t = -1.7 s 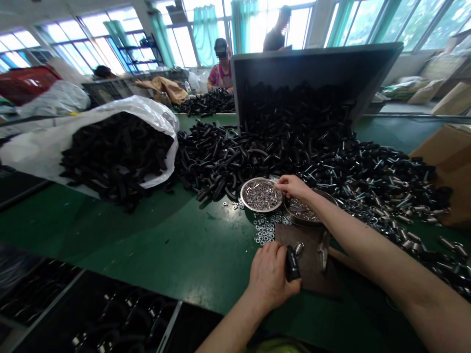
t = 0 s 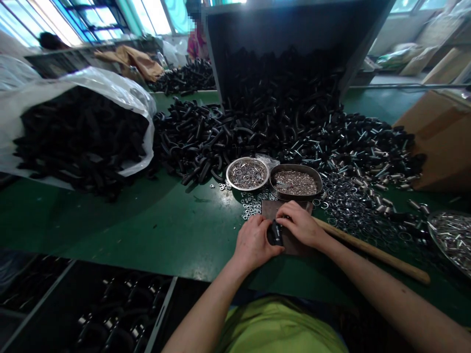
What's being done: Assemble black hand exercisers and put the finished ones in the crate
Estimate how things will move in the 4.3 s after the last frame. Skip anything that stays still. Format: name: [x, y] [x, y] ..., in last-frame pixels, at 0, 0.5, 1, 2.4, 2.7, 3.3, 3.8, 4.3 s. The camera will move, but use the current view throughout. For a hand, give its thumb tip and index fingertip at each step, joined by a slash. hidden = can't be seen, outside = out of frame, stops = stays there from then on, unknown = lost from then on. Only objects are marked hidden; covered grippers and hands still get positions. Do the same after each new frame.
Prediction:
black exerciser handle with metal spring: [276, 233] [277, 235] [271, 227] [277, 242] [275, 239] [277, 239] [279, 228] [308, 249]
wooden-handled hammer: [364, 246] [364, 246] [364, 246] [364, 246] [373, 238] [354, 241] [372, 253] [388, 259]
left hand: [281, 250]/[274, 226] [281, 248]/[280, 220] [282, 235]/[274, 215] [282, 259]/[279, 230] [283, 258]/[276, 234] [284, 259]/[277, 233] [294, 245]/[275, 225] [209, 176]/[213, 170]
right hand: [278, 218]/[278, 222] [291, 194]/[290, 196] [301, 173]/[298, 174] [310, 232]/[307, 225] [333, 231]/[334, 227] [325, 245]/[312, 236] [328, 234]/[325, 215] [298, 227]/[295, 229]

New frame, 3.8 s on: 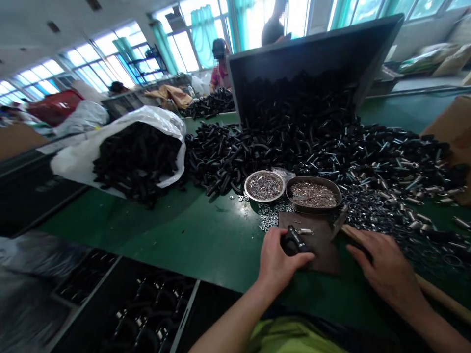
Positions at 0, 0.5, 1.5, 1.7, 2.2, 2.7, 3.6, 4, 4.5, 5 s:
black exerciser handle with metal spring: [296, 240] [329, 265] [312, 270] [320, 265] [310, 259] [306, 272] stops
black hooked exerciser handle: hidden [223, 185] [286, 249] [289, 254] [279, 250] [287, 265] [285, 261] stops
wooden-handled hammer: [397, 270] [409, 274] stops
left hand: [312, 257]/[291, 236] [230, 188]/[233, 183] [326, 281]/[301, 246] [331, 291]/[305, 252] [309, 265]/[295, 240] [314, 286]/[290, 239] [274, 184]/[274, 185] [277, 182]/[277, 182] [287, 213]/[285, 210] [288, 251]/[287, 245]
right hand: [349, 249]/[344, 229] [316, 240]/[313, 242] [314, 248]/[310, 253] [316, 250]/[314, 261] [316, 259]/[310, 253] [298, 255]/[302, 262] [300, 220]/[299, 221] [304, 221]/[302, 222] [314, 223]/[308, 223] [305, 230]/[301, 227]

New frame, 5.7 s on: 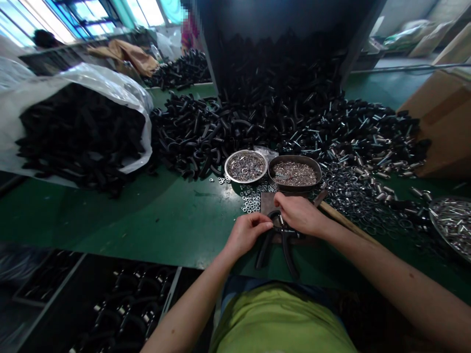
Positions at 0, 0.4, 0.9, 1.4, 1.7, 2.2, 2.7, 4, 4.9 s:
black exerciser handle with metal spring: [287, 247] [288, 247] [288, 247] [287, 246] [264, 220] [271, 230] [273, 229] stops
black hooked exerciser handle: [266, 239] [267, 241] [272, 222] [270, 226] [279, 242] [294, 236] stops
wooden-handled hammer: [364, 233] [367, 238] [350, 230] [367, 256] [390, 240] [379, 225] [379, 225] [379, 225] [360, 230]
left hand: [272, 224]/[272, 225] [279, 227]/[278, 229] [278, 237]/[281, 228] [271, 239]/[280, 226] [286, 234]/[284, 225] [281, 209]/[282, 197] [287, 168]/[286, 168] [283, 222]/[283, 223] [285, 221]/[284, 221]
right hand: [282, 211]/[275, 207] [324, 216]/[329, 213] [322, 221]/[311, 206] [328, 242]/[315, 225] [333, 213]/[327, 205] [296, 169]/[295, 170] [307, 177]/[303, 176] [313, 210]/[312, 204] [323, 213]/[311, 200]

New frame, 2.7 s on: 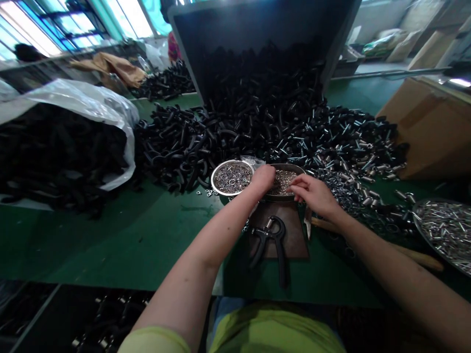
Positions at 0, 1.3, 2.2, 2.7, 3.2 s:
wooden-handled hammer: [364, 238] [364, 238] [343, 245] [346, 247] [335, 258]
left hand: [274, 178]/[274, 177] [270, 236]/[270, 238] [272, 235]/[271, 235] [267, 246]/[260, 233] [263, 251]/[260, 250]
right hand: [291, 188]/[289, 187] [300, 222]/[299, 215] [307, 227]/[296, 212] [320, 235]/[307, 213] [314, 252]/[297, 233]

